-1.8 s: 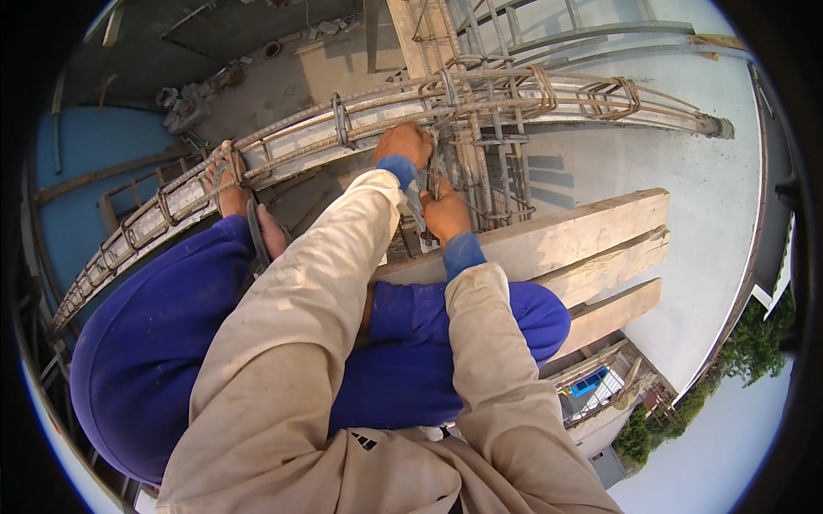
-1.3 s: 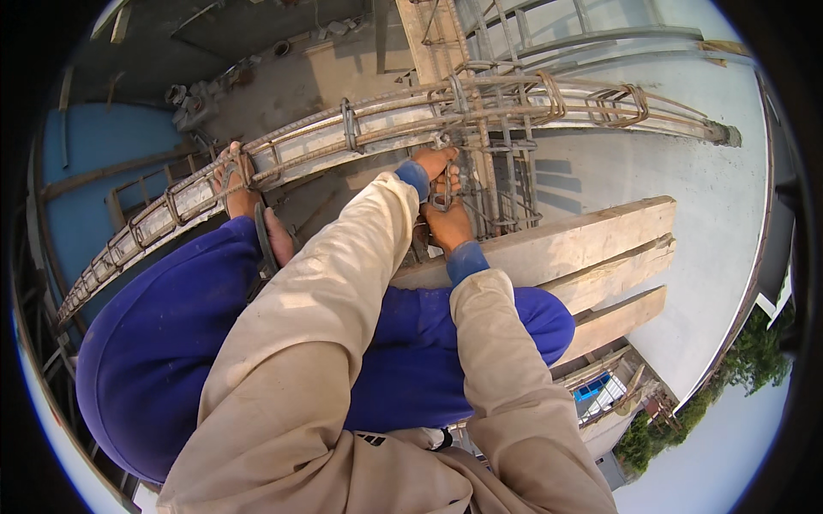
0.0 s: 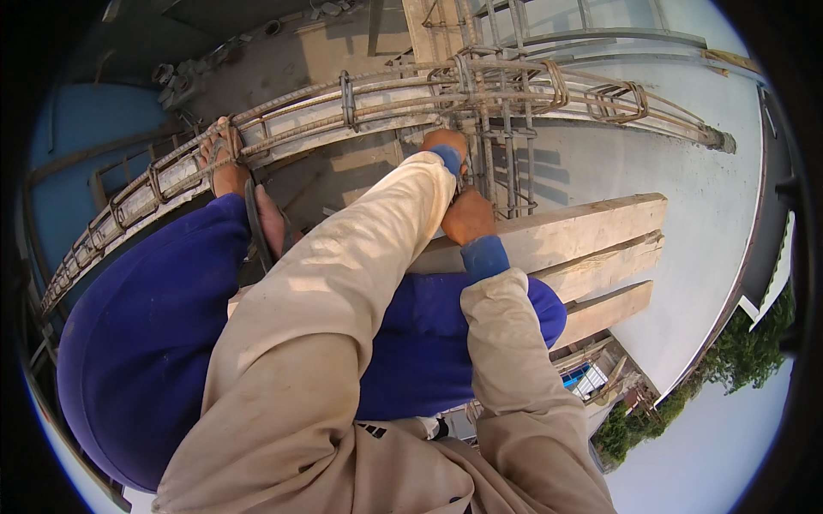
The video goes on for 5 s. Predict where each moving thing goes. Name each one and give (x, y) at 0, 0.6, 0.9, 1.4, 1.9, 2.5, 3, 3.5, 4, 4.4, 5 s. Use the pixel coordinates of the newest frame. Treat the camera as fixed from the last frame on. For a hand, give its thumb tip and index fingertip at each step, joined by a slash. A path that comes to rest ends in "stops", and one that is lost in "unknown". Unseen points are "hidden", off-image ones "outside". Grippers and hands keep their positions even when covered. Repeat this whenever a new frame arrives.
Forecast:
metal pincers: (460, 184) (438, 174) (425, 169) (424, 161) (420, 167) (406, 172) (404, 167) (410, 168) (415, 177) (421, 152) (556, 219)
left hand: (470, 154)/(459, 162) (458, 146)/(445, 164) (456, 131)/(457, 155) (454, 139)/(444, 153) (440, 153)/(438, 165) (440, 148)/(440, 161) (437, 147)/(428, 156) (441, 144)/(431, 155) (440, 139)/(419, 149) (418, 144)/(413, 142) (419, 120)/(433, 126)
right hand: (439, 193)/(448, 199) (407, 192)/(423, 193) (403, 176)/(398, 183) (408, 172)/(398, 187) (416, 176)/(392, 184) (409, 181)/(383, 180) (398, 175)/(373, 179) (416, 176)/(387, 174) (429, 179)/(394, 174) (412, 178)/(391, 185) (544, 217)/(523, 205)

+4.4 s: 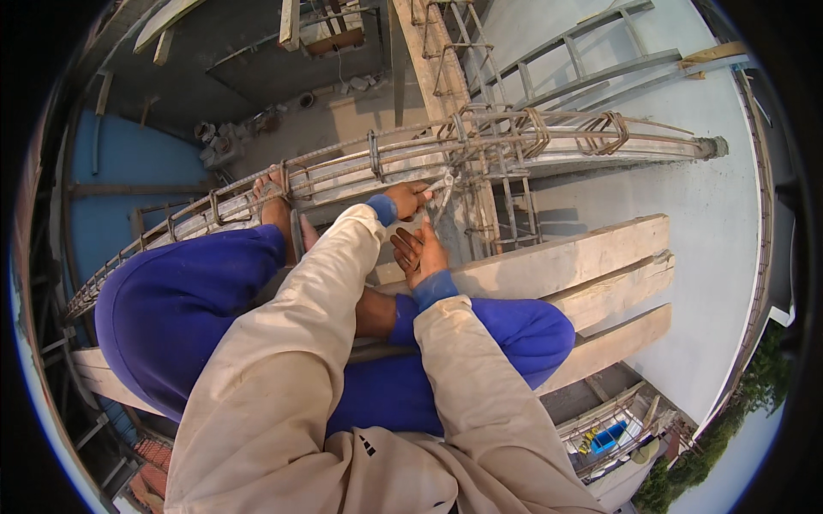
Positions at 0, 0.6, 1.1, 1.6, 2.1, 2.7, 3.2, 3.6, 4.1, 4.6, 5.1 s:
metal pincers: (436, 200) (558, 227) (548, 216) (533, 201) (539, 209) (554, 260) (551, 263) (627, 370) hidden hidden hidden
left hand: (433, 194)/(431, 195) (435, 176)/(446, 180) (422, 167)/(418, 167) (425, 186)/(421, 172) (485, 244)/(488, 207) (520, 474)/(579, 444) (448, 509)/(513, 475) (220, 177)/(218, 167) (248, 217)/(239, 201) (211, 301)/(191, 293) (208, 355)/(193, 350)
right hand: (429, 220)/(412, 228) (538, 236)/(521, 231) (526, 210)/(506, 205) (514, 197)/(494, 193) (521, 195)/(501, 189) (586, 253)/(568, 241) (579, 243)/(569, 234) (653, 343)/(640, 324) (557, 345)/(570, 337) (543, 312)/(558, 305) (402, 149)/(400, 133)

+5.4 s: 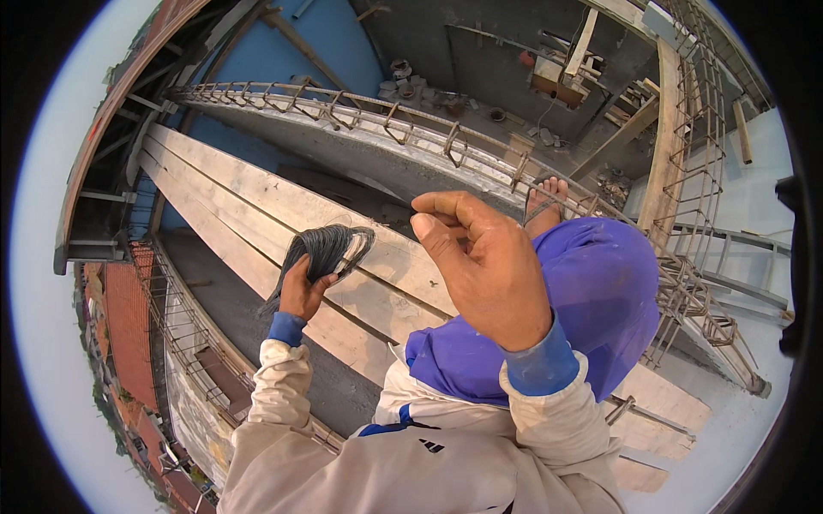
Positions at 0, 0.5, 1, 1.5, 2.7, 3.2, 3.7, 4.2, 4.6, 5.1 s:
bundle of tie wire: (316, 253) (310, 268) (306, 266) (318, 253) hidden (308, 395) stops
strand of tie wire: hidden hidden (370, 243) (441, 190) (709, 296) (672, 255) (681, 242) (692, 233) (686, 231) (638, 90)
left hand: (334, 277)/(316, 257) (330, 296)/(320, 281) (325, 297)/(316, 280) (341, 279)/(324, 268) (726, 268)/(702, 255) (707, 176)/(709, 195) (719, 146)/(726, 173) (710, 137)/(717, 166) (706, 145)/(713, 172) (644, 92)/(659, 109)
right hand: (443, 224)/(442, 215) (367, 235)/(364, 244) (375, 231)/(374, 242) (484, 173)/(485, 196) (686, 327)/(684, 338) (623, 328)/(629, 335) (586, 357)/(594, 362) (593, 373)/(595, 367) (600, 386)/(600, 382) (608, 362)/(616, 365)

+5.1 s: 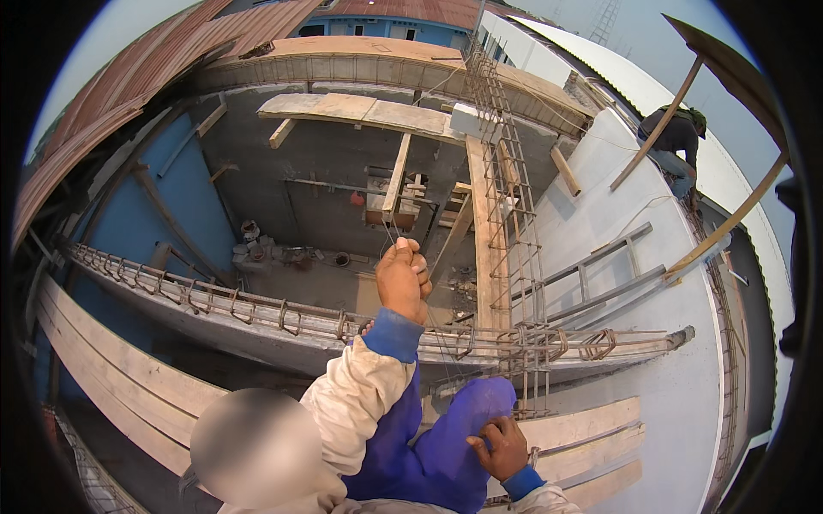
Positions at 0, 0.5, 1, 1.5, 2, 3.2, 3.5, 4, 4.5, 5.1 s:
strand of tie wire: (396, 239) (459, 315) (446, 318) (433, 321) (471, 334) (422, 405) (446, 382) (482, 390) (509, 395) (539, 345)
left hand: (402, 237)/(417, 245) (426, 206)/(442, 213) (420, 220)/(434, 226) (429, 215)/(441, 227) (458, 241)/(458, 228) (370, 281)/(367, 274) (402, 281)/(398, 281) (562, 292)/(550, 290) (550, 300)/(536, 300) (554, 317)/(537, 316)
right hand: (471, 440)/(481, 439) (474, 431)/(486, 428) (465, 424)/(469, 416) (434, 421)/(429, 424) (467, 378)/(457, 378) (507, 448)/(493, 466) (498, 500)/(495, 510) (526, 481)/(522, 494) (473, 475)/(473, 486) (543, 358)/(534, 352)

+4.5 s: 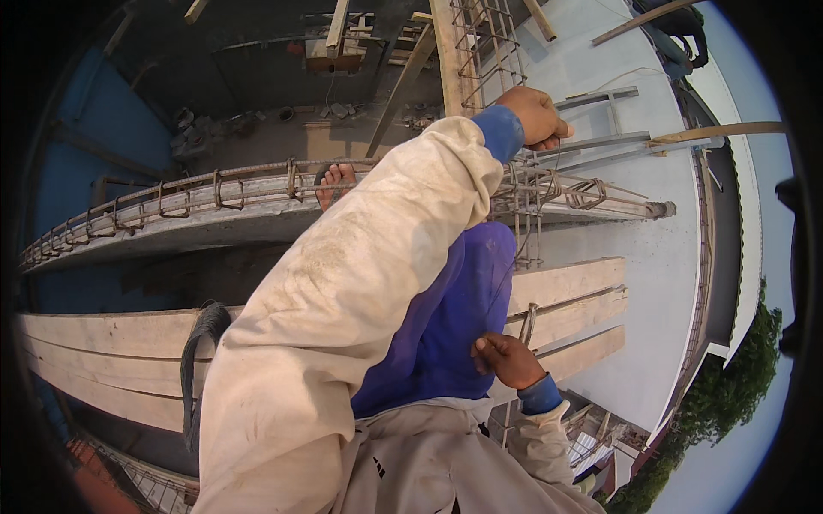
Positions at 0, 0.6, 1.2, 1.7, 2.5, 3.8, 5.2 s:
strand of tie wire: (521, 251) (573, 192) (521, 240) (516, 225) (511, 220) (498, 177) (486, 172)
left hand: (573, 135)/(554, 131) (594, 158)/(569, 152) (432, 152)/(414, 139) (393, 165)/(388, 148) (486, 181)/(482, 175) (502, 163)/(492, 167) (495, 159)/(477, 166)
right hand: (480, 348)/(479, 359) (581, 210)/(566, 199) (519, 260)/(512, 255) (518, 254)/(509, 248) (518, 246)/(511, 244) (497, 194)/(497, 194) (480, 183)/(476, 185)

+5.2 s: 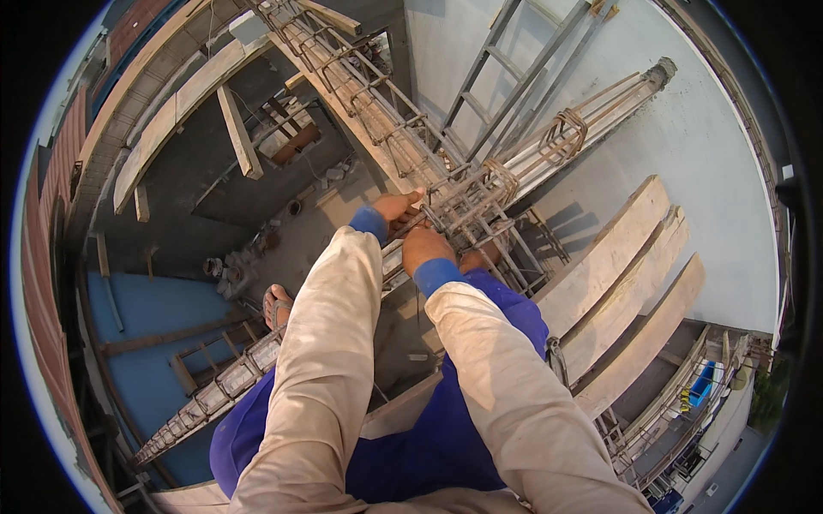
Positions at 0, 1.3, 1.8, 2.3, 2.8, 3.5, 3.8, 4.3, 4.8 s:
metal pincers: (557, 360) (557, 360) (557, 360) (557, 360) (557, 360) (557, 360) (560, 372) (552, 249) (455, 173)
strand of tie wire: (422, 218) (434, 287) (447, 201) (434, 195) (445, 204) (482, 308) (493, 301) (512, 289) (516, 247)
left hand: (422, 195)/(415, 212) (433, 235)/(424, 228) (435, 179)/(433, 173) (429, 171)/(432, 170) (439, 216)/(432, 209) (429, 216)/(421, 207) (427, 213)/(419, 207) (438, 214)/(432, 216) (443, 219)/(441, 215)
right hand: (415, 244)/(418, 243) (445, 201)/(453, 202) (444, 200)/(451, 199) (450, 203)/(446, 200) (451, 195)/(461, 194) (568, 354)/(585, 344) (550, 393)/(574, 369) (555, 254)/(553, 251) (488, 159)/(467, 166)

